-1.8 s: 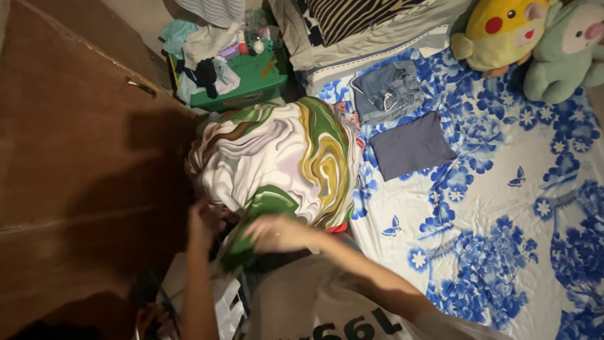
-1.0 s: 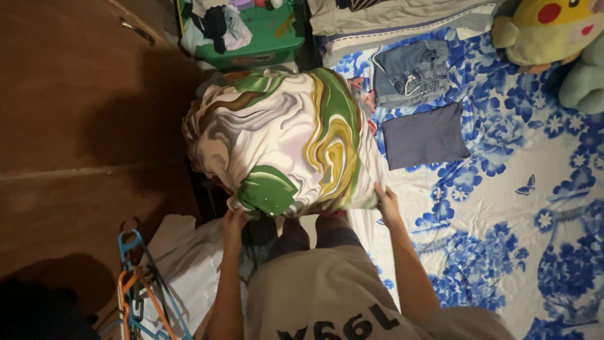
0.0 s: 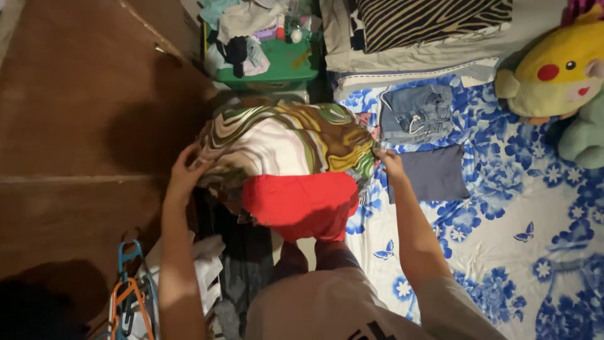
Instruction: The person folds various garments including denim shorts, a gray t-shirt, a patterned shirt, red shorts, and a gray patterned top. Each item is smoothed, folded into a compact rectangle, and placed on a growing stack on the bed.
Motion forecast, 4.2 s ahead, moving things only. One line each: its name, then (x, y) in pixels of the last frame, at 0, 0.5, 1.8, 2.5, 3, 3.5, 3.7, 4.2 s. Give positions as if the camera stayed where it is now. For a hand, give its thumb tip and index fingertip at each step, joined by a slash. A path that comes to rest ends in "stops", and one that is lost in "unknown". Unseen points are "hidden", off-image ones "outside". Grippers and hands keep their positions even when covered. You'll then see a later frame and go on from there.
green and white swirl-patterned cloth: (285, 142) (285, 132) (318, 129) (303, 161) (302, 171) (308, 162) (317, 159) (313, 181)
left hand: (207, 161)/(201, 147) (166, 101)/(158, 70) (143, 153)/(147, 145) (204, 186)/(210, 183) (260, 109)/(265, 109) (251, 99)/(252, 98) (253, 80)/(254, 76) (222, 174)/(231, 166)
right hand: (376, 148)/(376, 149) (412, 148)/(410, 137) (495, 188)/(497, 180) (395, 203)/(390, 199) (384, 122)/(377, 129) (413, 126)/(410, 126) (426, 129)/(421, 126) (413, 210)/(408, 209)

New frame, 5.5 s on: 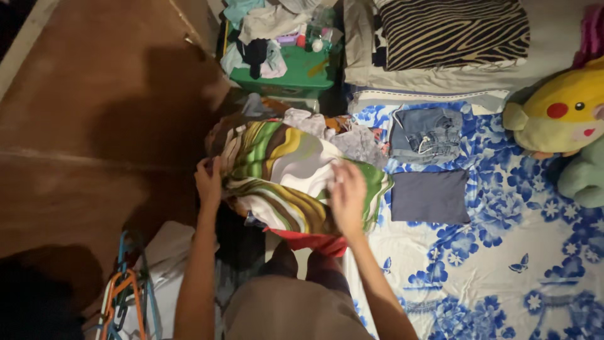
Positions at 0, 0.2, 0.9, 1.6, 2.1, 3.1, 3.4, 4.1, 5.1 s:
green and white swirl-patterned cloth: (294, 178) (290, 175) (282, 154) (289, 169) (320, 181) (329, 184) (327, 184) (321, 188) (429, 240)
left hand: (216, 159)/(212, 163) (215, 161)/(211, 167) (193, 127)/(211, 119) (210, 148)/(208, 124) (333, 203)/(329, 193) (269, 165)/(278, 154) (295, 128)/(297, 123) (266, 164)/(263, 167) (406, 299)/(412, 295)
right hand: (336, 185)/(337, 169) (280, 193)/(276, 170) (303, 191)/(317, 166) (305, 177)/(304, 153) (360, 198)/(362, 190) (379, 187)/(398, 176) (390, 172)/(389, 165) (361, 217)/(374, 203) (378, 227)/(362, 228)

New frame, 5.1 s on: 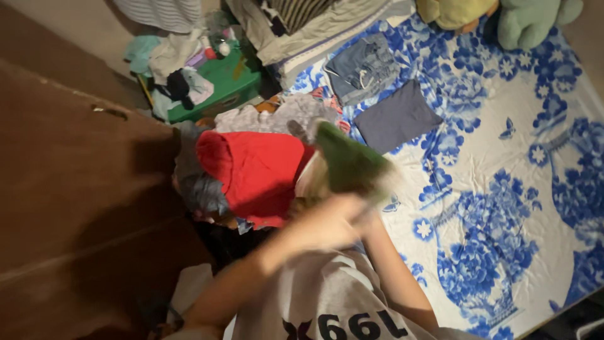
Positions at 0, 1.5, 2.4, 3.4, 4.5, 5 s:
green and white swirl-patterned cloth: (342, 170) (411, 133) (414, 114) stops
red shorts: (257, 175) (257, 175) (269, 186) (305, 156) (435, 20) (398, 24)
left hand: (359, 230)/(365, 223) (373, 155)/(379, 141) (256, 145)/(227, 137) (238, 118)/(238, 109) outside outside
right hand: (326, 181)/(314, 190) (454, 127)/(448, 125) (337, 173)/(343, 153) (364, 134)/(349, 122) outside outside

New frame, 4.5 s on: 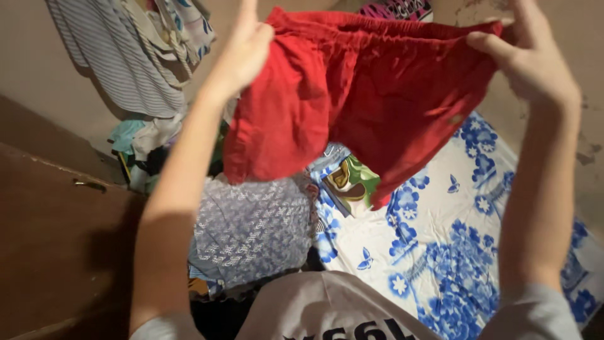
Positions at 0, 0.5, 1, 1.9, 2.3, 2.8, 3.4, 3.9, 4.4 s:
red shorts: (349, 94) (320, 99) (270, 112) (236, 212) (239, 211) (250, 205) (260, 172) (355, 129) (337, 116)
left hand: (270, 31)/outside (325, 46)/outside unknown
right hand: (474, 36)/(465, 32) (350, 59)/(346, 0) (316, 92)/(311, 83) (291, 214)/(285, 202) (288, 207)/(283, 195) (306, 207)/(311, 206) (274, 176)/(289, 157) (358, 136)/(363, 124) (351, 136)/(357, 129)

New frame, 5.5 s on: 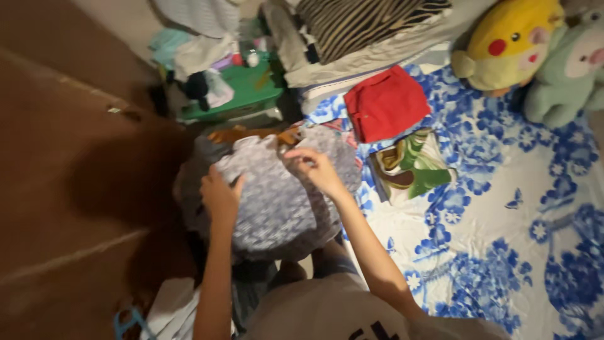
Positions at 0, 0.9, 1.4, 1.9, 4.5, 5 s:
gray patterned top: (274, 198) (354, 162) (402, 108) (361, 110) (406, 67) (286, 202)
left hand: (242, 178)/(213, 168) (306, 226)/(296, 195) (196, 199)/(193, 188) (228, 71)/(218, 42) (182, 23)/(194, 10) (76, 177)/(100, 164)
right hand: (299, 164)/(289, 157) (383, 131)/(367, 112) unknown

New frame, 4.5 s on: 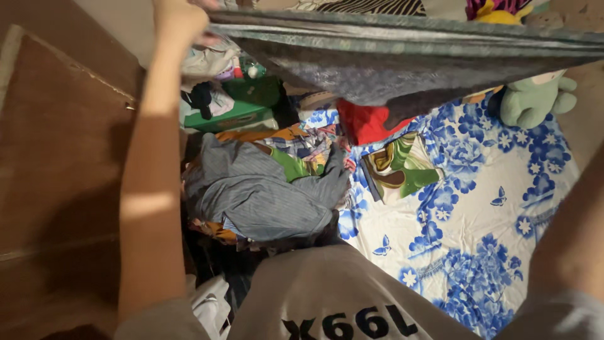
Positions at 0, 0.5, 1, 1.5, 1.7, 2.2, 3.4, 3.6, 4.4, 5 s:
gray patterned top: (387, 61) (284, 185) (257, 176) (242, 180) (246, 183) (244, 176) (260, 119) (271, 169) (273, 176) (262, 170)
left hand: (197, 15)/(208, 4) (100, 144)/(120, 136) (160, 220)/(181, 203) (183, 233)/(180, 230) (181, 241)/(193, 240) (186, 247)/(182, 242) (121, 191)/(112, 190) (144, 224)/(139, 222) (210, 138)/(217, 134) (194, 133)/(195, 132)

